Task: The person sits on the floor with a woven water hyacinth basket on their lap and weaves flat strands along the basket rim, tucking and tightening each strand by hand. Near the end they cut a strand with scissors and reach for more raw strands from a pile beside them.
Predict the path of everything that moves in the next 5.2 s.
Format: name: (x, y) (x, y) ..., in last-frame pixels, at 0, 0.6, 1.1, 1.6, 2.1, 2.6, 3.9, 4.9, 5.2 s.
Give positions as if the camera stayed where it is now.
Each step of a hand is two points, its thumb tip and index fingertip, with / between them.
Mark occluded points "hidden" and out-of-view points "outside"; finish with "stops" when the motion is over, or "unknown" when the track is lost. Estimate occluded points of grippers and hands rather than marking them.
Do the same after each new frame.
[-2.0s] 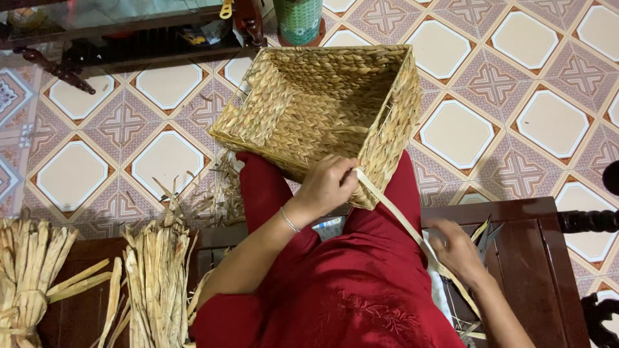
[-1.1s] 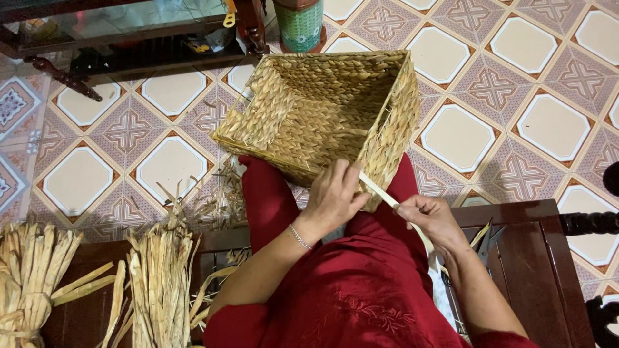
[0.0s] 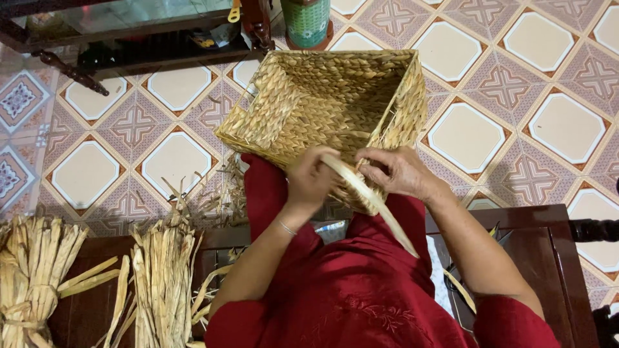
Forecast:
flat water hyacinth strand: (372, 200) (253, 130) (258, 138) (336, 161) (384, 123) (387, 99) (407, 225) (371, 225) (334, 220)
left hand: (331, 157)/(337, 158) (222, 110)/(210, 99) (192, 124)/(184, 111) (336, 161)/(334, 153) (349, 171)/(350, 164) (352, 176)/(352, 168) (364, 170)/(355, 175) (365, 204)/(350, 163) (330, 173)/(334, 162)
right hand: (364, 170)/(359, 159) (359, 172)/(355, 161) (360, 188)/(358, 172) (356, 190)/(360, 178) (360, 184)/(363, 173) (364, 180)/(362, 174) (444, 254)/(444, 242) (367, 226)/(372, 230) (359, 197)/(361, 186)

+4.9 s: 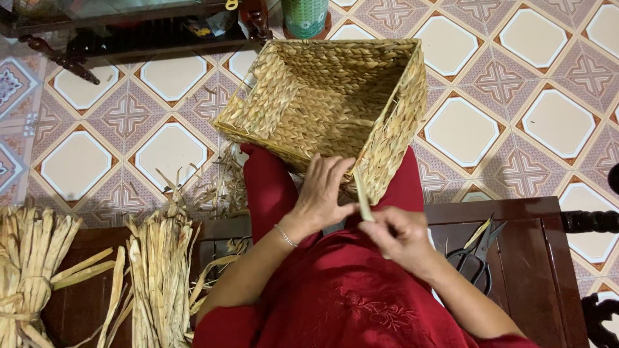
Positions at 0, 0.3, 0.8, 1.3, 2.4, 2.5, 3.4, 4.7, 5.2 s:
woven water hyacinth basket: (327, 110) (323, 110) (328, 104) (320, 103) (334, 101) (334, 99) (346, 105) (344, 100) (342, 100)
flat water hyacinth strand: (370, 220) (334, 216) (242, 123) (307, 116) (330, 126) (335, 120) (326, 45) outside outside
left hand: (365, 199)/(351, 158) (330, 169)/(334, 158) (305, 142)/(308, 141) (329, 104)/(331, 125) (346, 116)/(364, 122) (347, 110)/(360, 125) (273, 33)/(266, 22) (419, 85)/(416, 77) (412, 83)/(411, 79)
right hand: (367, 221)/(372, 225) (359, 193)/(362, 181) (354, 191)/(389, 151) (403, 126)/(419, 98) (422, 93)/(443, 43) (412, 88)/(425, 49) (430, 91)/(438, 66) (425, 91)/(439, 81) (422, 86)/(433, 75)

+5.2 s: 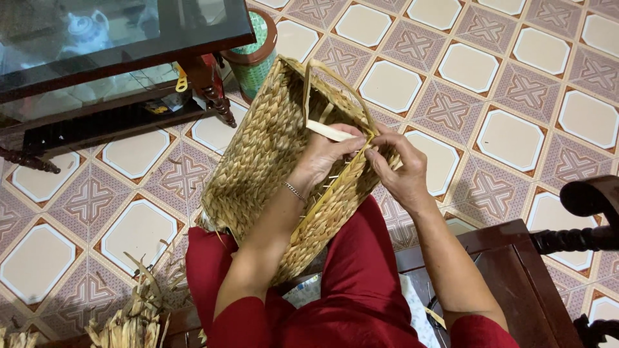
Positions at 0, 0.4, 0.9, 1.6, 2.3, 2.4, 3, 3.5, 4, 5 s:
flat water hyacinth strand: (314, 64) (327, 48) (395, 176) (387, 171) (401, 200) (383, 210) (276, 76) (289, 90) (328, 110) (384, 74)
left hand: (360, 142)/(360, 136) (364, 150)/(363, 135) (361, 150)/(356, 123) (366, 140)/(365, 136) (377, 136)/(380, 129) (369, 127)/(371, 124) (254, 53)/(229, 40) (233, 63)/(222, 69) (355, 142)/(354, 127) (368, 148)/(358, 118)
right hand: (368, 149)/(376, 139) (371, 148)/(379, 147) (448, 237)/(450, 238) (383, 172)/(383, 164) (408, 154)/(398, 168) (400, 134)/(388, 142) (372, 148)/(376, 129) (373, 149)/(379, 130) (378, 149)/(392, 130) (383, 174)/(392, 171)

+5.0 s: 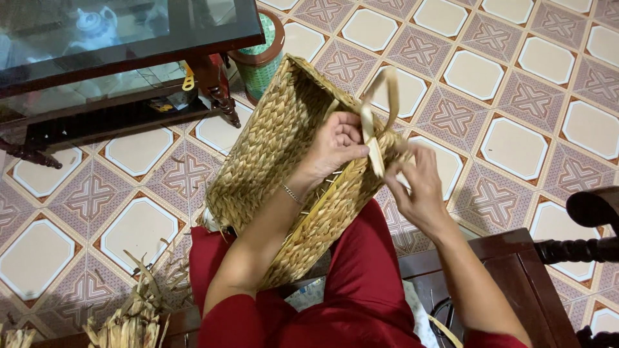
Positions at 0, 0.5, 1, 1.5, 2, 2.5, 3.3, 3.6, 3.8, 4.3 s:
flat water hyacinth strand: (387, 77) (385, 205) (384, 203) (371, 221) (309, 121) (281, 117) (311, 130) (317, 122) (336, 122) (320, 125)
left hand: (369, 149)/(360, 120) (369, 152)/(373, 140) (363, 144)/(364, 135) (374, 157)/(372, 126) (297, 112)/(296, 104) (266, 108)/(204, 77) (299, 111)/(315, 113) (354, 145)/(352, 136) (359, 149)/(357, 142) (361, 150)/(360, 144)
right hand: (384, 175)/(392, 172) (417, 283)/(405, 278) (378, 185)/(378, 193) (357, 203)/(371, 204) (366, 155)/(380, 118) (368, 155)/(382, 118) (365, 153)/(392, 129) (367, 155)/(385, 148) (366, 156)/(375, 150) (364, 156)/(372, 151)

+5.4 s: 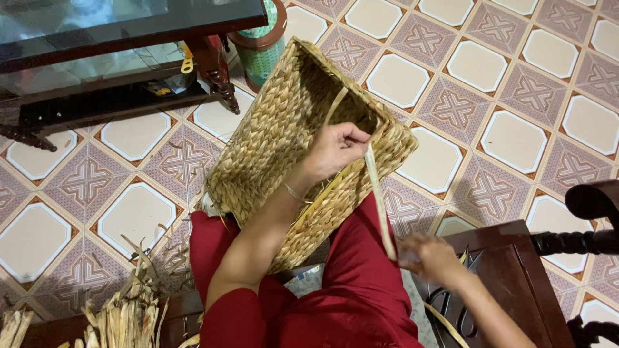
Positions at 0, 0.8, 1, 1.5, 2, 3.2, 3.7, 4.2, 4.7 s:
flat water hyacinth strand: (380, 206) (388, 231) (367, 236) (278, 112) (292, 116) (314, 121) (321, 120) (369, 175) (382, 202)
left hand: (368, 151)/(369, 143) (361, 150)/(359, 145) (373, 158)/(359, 145) (314, 117)/(320, 118) (278, 115)/(264, 88) (352, 152)/(351, 142) (355, 153)/(358, 137) (364, 156)/(362, 146) (366, 153)/(368, 146)
right hand: (405, 257)/(401, 242) (378, 202)/(378, 212) (367, 200)/(367, 207) (368, 144)/(378, 112) (366, 152)/(384, 114) (362, 158)/(390, 134) (356, 163)/(368, 160) (401, 214)/(406, 216) (402, 243)/(407, 245)

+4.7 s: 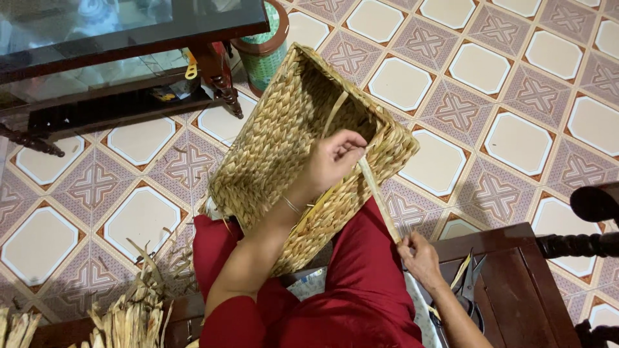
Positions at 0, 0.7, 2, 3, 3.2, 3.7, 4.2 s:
flat water hyacinth strand: (381, 203) (381, 224) (300, 117) (318, 126) (326, 122) (337, 130) (376, 200)
left hand: (363, 154)/(365, 147) (365, 167)/(360, 142) (303, 105)/(272, 89) (343, 156)/(346, 142) (352, 157)/(352, 142) (352, 155)/(352, 130) (351, 162)/(352, 141)
right hand: (402, 244)/(407, 245) (370, 198)/(378, 206) (357, 162)/(376, 112) (360, 163)/(383, 116) (357, 162)/(367, 156) (356, 164)/(370, 166) (398, 249)/(399, 244)

